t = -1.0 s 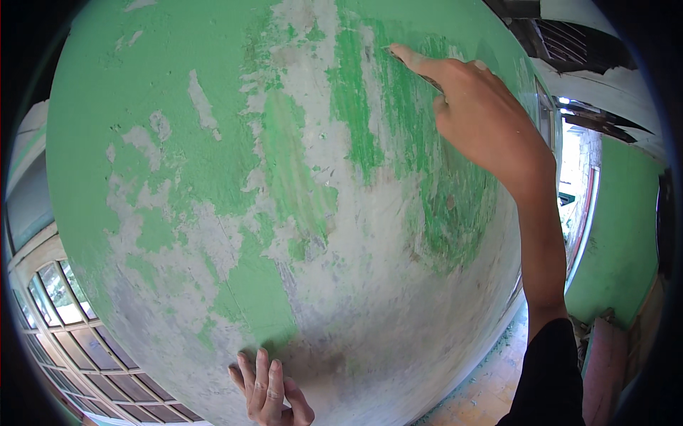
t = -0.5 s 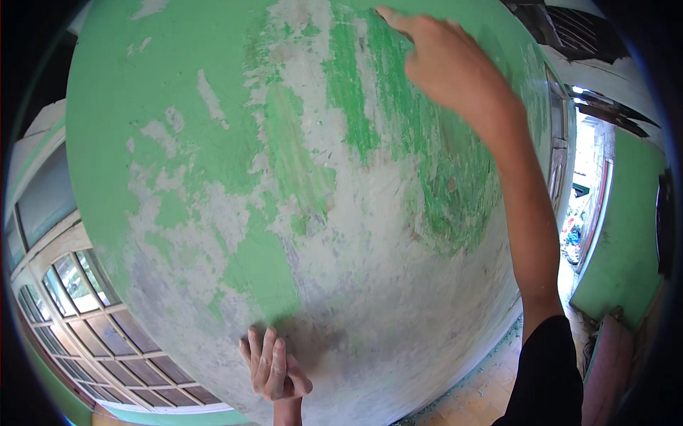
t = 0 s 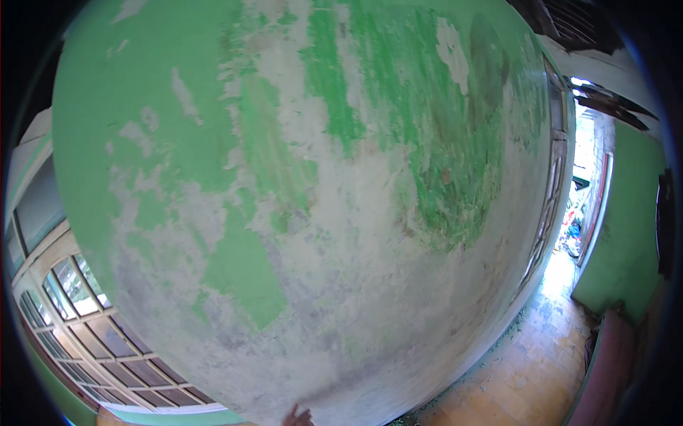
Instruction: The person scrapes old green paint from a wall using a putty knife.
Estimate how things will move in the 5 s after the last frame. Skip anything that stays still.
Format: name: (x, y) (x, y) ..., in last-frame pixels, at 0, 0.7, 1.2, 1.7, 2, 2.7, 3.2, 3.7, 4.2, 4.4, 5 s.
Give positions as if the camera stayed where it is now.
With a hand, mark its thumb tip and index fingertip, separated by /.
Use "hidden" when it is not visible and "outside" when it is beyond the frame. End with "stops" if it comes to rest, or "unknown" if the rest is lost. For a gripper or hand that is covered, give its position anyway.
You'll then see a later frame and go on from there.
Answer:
putty knife with dark handle: hidden hidden (359, 402) (220, 266) (201, 84) (209, 69) (203, 143) (221, 148) (182, 122) (196, 120) (222, 177)
left hand: (307, 425)/(308, 418) (396, 416)/(391, 410) (374, 399)/(353, 392) (247, 270)/(193, 209) (222, 102)/(190, 67) (244, 81)/(197, 66) (232, 124)/(194, 97) (218, 173)/(204, 109) (179, 148)/(182, 102) (185, 146)/(187, 96) (203, 198)/(205, 141)
right hand: (460, 418)/(458, 408) (451, 421)/(453, 424) (379, 418)/(362, 411) (382, 368)/(360, 349) (386, 371)/(364, 365) (393, 372)/(381, 373) (396, 371)/(389, 372) (401, 368)/(374, 362) (403, 369)/(377, 364) (404, 371)/(377, 365) (411, 286)/(393, 271)

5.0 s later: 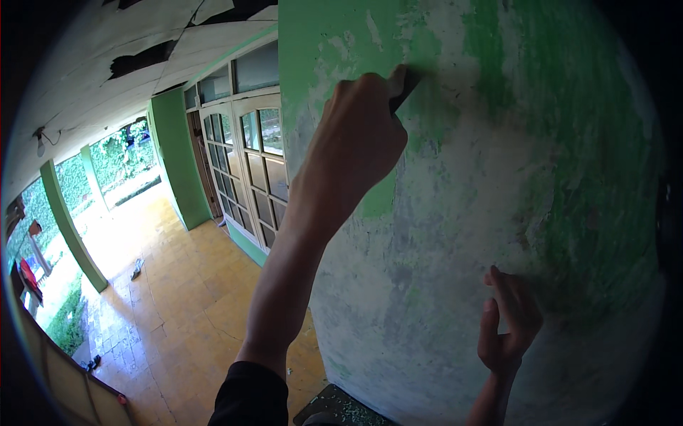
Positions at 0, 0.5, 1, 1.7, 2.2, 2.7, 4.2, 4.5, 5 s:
putty knife with dark handle: (398, 98) (398, 44) (399, 64) (398, 56) (404, 64) (398, 30) (477, 388) (545, 347) (567, 331)
left hand: (375, 103)/(397, 70) (373, 77)/(386, 59) (378, 77)/(392, 53) (373, 68)/(401, 33) (385, 91)/(405, 55) (375, 63)/(391, 34) (497, 360)/(499, 339) (530, 331)/(573, 306) (556, 295)/(592, 273)
right hand: (491, 303)/(487, 270) (497, 299)/(494, 269) (490, 303)/(490, 275) (487, 316)/(487, 282) (482, 320)/(480, 288) (477, 326)/(473, 295) (454, 411)/(490, 375) (540, 366)/(567, 321) (563, 347)/(582, 300)

